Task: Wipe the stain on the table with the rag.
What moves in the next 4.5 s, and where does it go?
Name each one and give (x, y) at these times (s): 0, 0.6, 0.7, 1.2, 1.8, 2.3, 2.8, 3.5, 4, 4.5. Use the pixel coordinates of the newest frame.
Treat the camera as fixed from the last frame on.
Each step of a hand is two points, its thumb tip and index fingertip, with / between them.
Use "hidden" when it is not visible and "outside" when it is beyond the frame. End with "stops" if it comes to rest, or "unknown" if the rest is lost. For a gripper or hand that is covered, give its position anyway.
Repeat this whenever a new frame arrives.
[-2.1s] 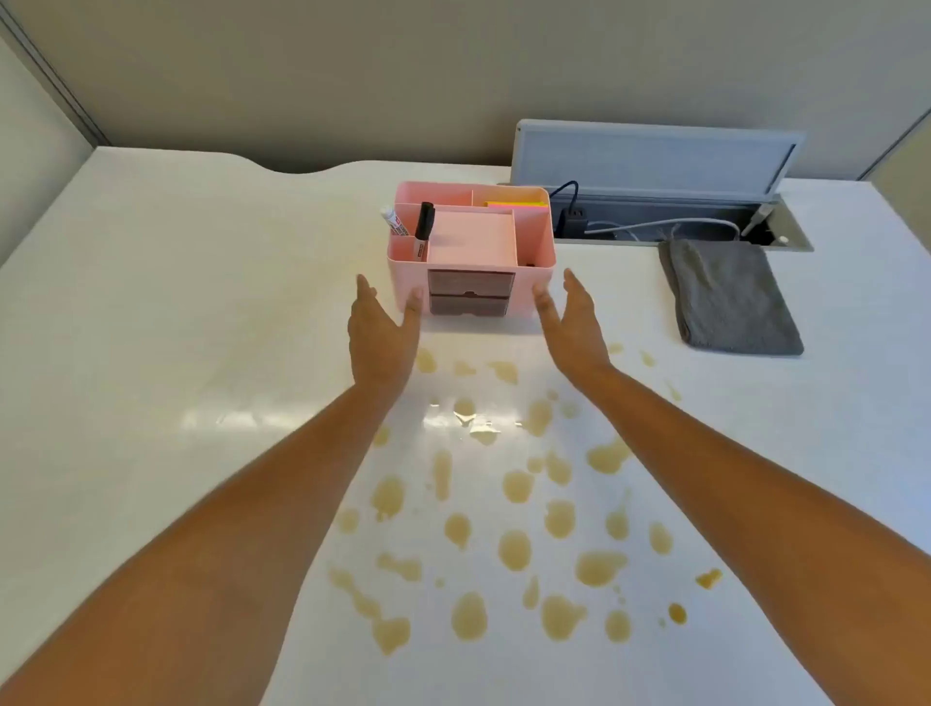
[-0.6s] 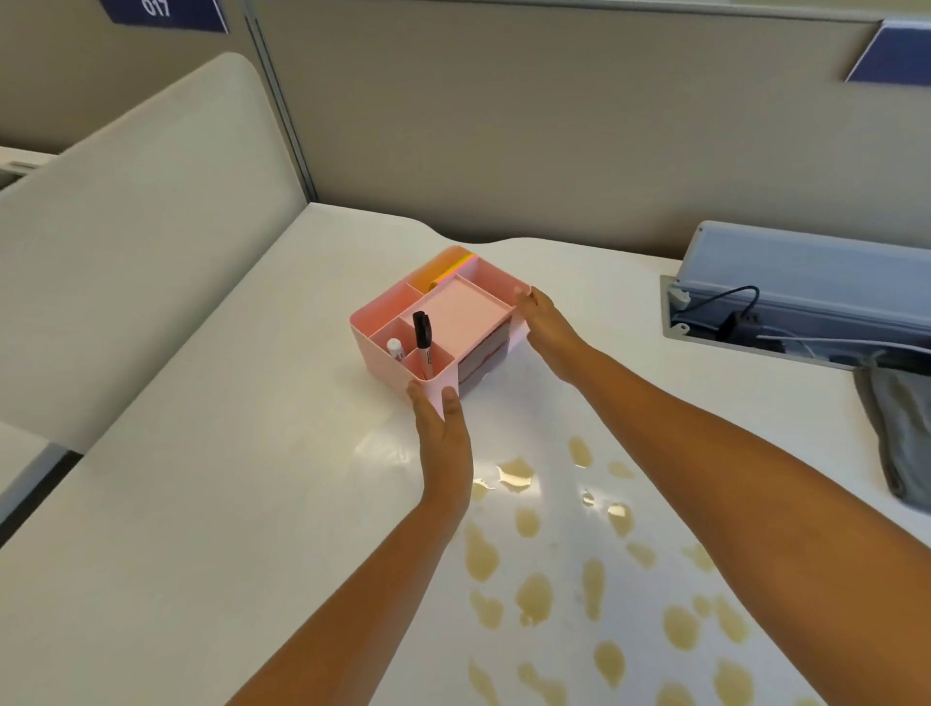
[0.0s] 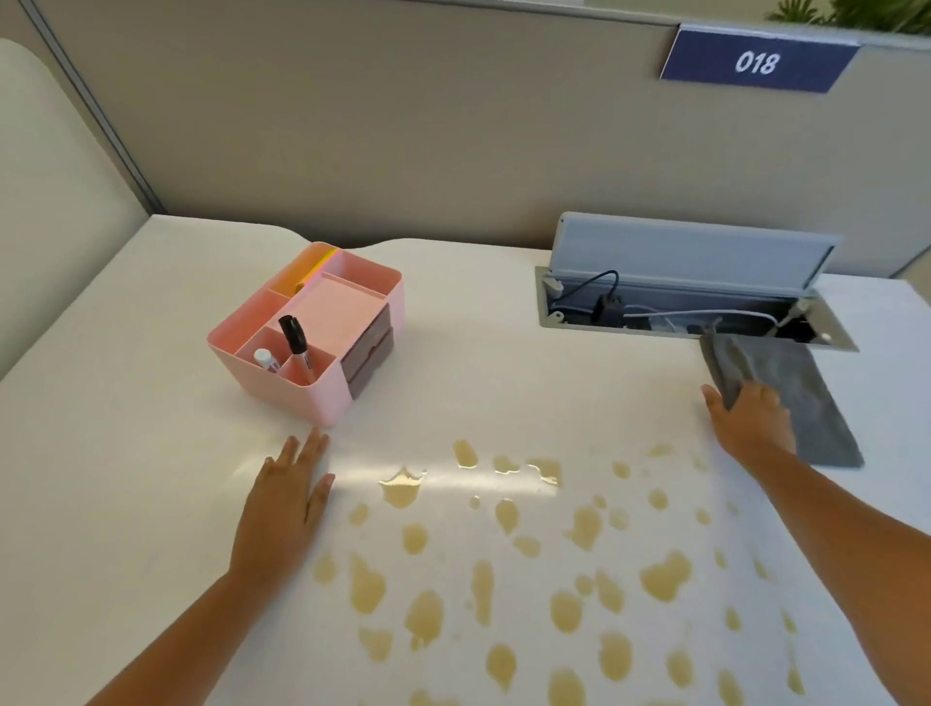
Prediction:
dark gray rag: (783, 396) (751, 422) (747, 422) (643, 395) (454, 392) (708, 436) (689, 459) (431, 458) (640, 451) (748, 499)
left hand: (329, 468)/(322, 440) (333, 470)/(321, 441) (333, 471)/(322, 440) (333, 469)/(320, 439) (330, 475)/(319, 439) (334, 478)/(320, 443) (327, 478)/(320, 439) (301, 490)/(319, 436) stops
right hand: (705, 393)/(746, 396) (701, 403)/(723, 415) (709, 383)/(736, 390) (603, 375)/(640, 357) (404, 397)/(419, 357) (665, 431)/(684, 397) (621, 427)/(667, 415) (362, 470)/(386, 419) (588, 457)/(602, 416) (690, 493)/(708, 457)

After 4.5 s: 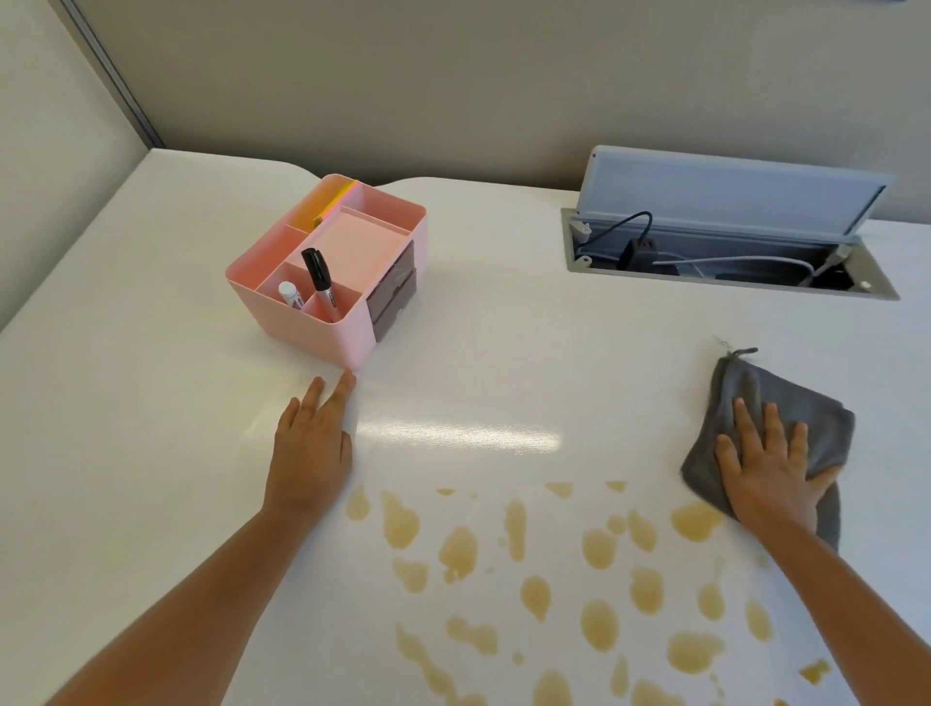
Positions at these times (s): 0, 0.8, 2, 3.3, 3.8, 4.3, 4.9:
dark gray rag: (771, 448) (413, 457) (797, 516) (813, 523) (750, 595) (475, 594) (844, 623)
left hand: (330, 431)/(344, 379) (346, 417)/(346, 373) (334, 432)/(343, 380) (325, 418)/(340, 374) (336, 423)/(348, 375) stops
right hand: (723, 438)/(742, 403) (361, 467)/(377, 406) (740, 507)/(772, 469) (765, 531)/(769, 472) (694, 600)/(703, 532) (432, 662)/(430, 583) (801, 646)/(792, 581)

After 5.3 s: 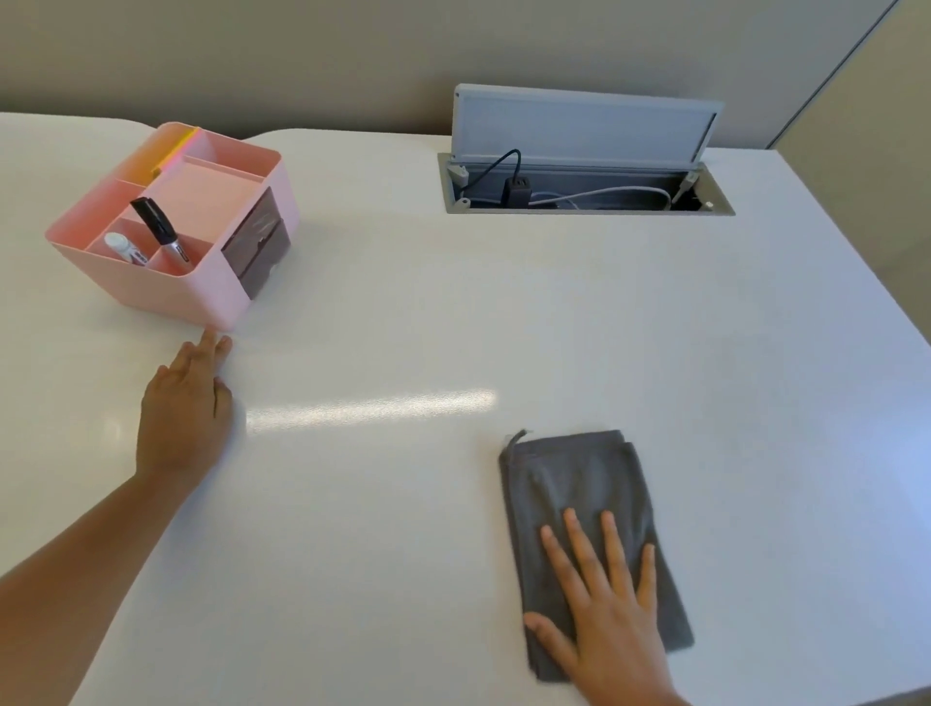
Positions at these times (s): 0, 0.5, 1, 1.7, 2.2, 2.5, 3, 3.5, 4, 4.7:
dark gray rag: (591, 550) (415, 583) (306, 588) (328, 409) (594, 295) (582, 272) (353, 327) (550, 277) (648, 317) (545, 365)
left hand: (212, 386)/(221, 341) (213, 382)/(221, 340) (226, 383)/(222, 340) (226, 364)/(219, 335) (231, 374)/(221, 335) (222, 382)/(224, 338) (215, 384)/(221, 336) stops
right hand: (526, 603)/(548, 531) (338, 668)/(352, 575) (264, 679)/(244, 612) (283, 455)/(275, 406) (553, 297)/(571, 271) (529, 258)/(564, 244) (294, 351)/(310, 301) (510, 289)/(522, 252) (594, 307)/(624, 286) (498, 389)/(509, 339)

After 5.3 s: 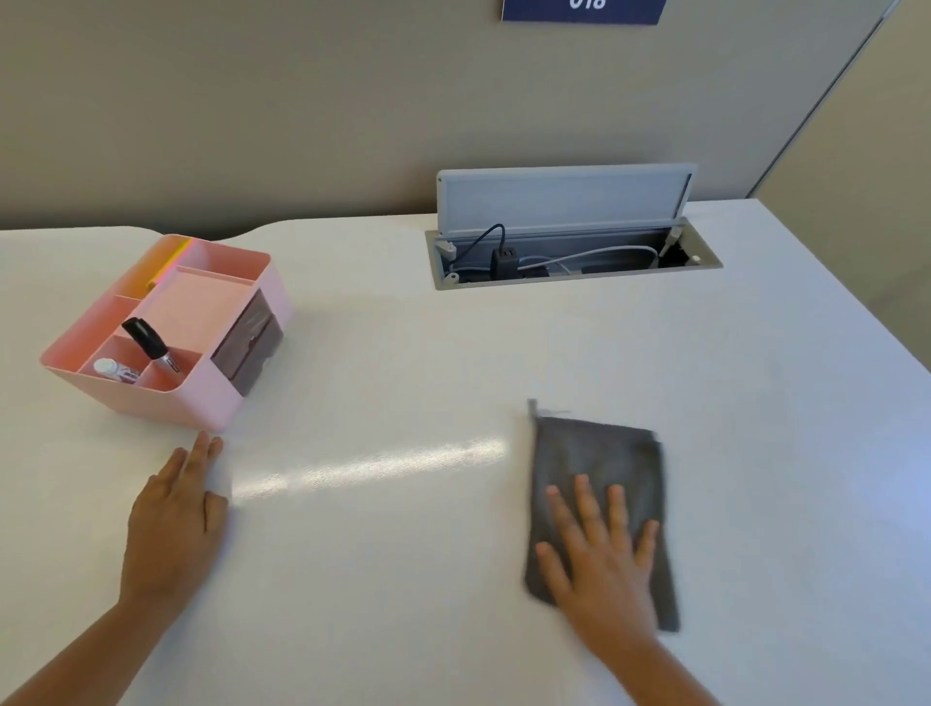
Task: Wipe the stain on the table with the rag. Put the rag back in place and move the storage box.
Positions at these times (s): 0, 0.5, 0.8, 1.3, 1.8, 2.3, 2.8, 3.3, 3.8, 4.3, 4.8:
pink storage box: (169, 330) (169, 330) (169, 330) (169, 330) (169, 330) (169, 330) (169, 330) (169, 330) (176, 332) (208, 337) (384, 324)
dark gray rag: (599, 520) (517, 611) (750, 570) (735, 567) (777, 532) (685, 295) (640, 328) (647, 317) (652, 309) stops
left hand: (208, 495)/(213, 446) (203, 495)/(211, 447) (208, 493)/(214, 449) (496, 557)/(479, 524) (712, 576)/(705, 608) (612, 331)/(608, 337) (580, 384)/(578, 372) (361, 396)/(368, 382) (117, 355)/(117, 382) (176, 376)/(131, 376) (304, 338)/(306, 317)
right hand: (538, 547)/(549, 496) (491, 682)/(476, 605) (689, 597)/(713, 536) (762, 590)/(811, 591) (769, 510)/(755, 508) (688, 264)/(671, 234) (638, 310)/(661, 285) (598, 330)/(590, 300) (584, 341)/(593, 306) (543, 343)/(543, 310) (441, 356)/(466, 284)

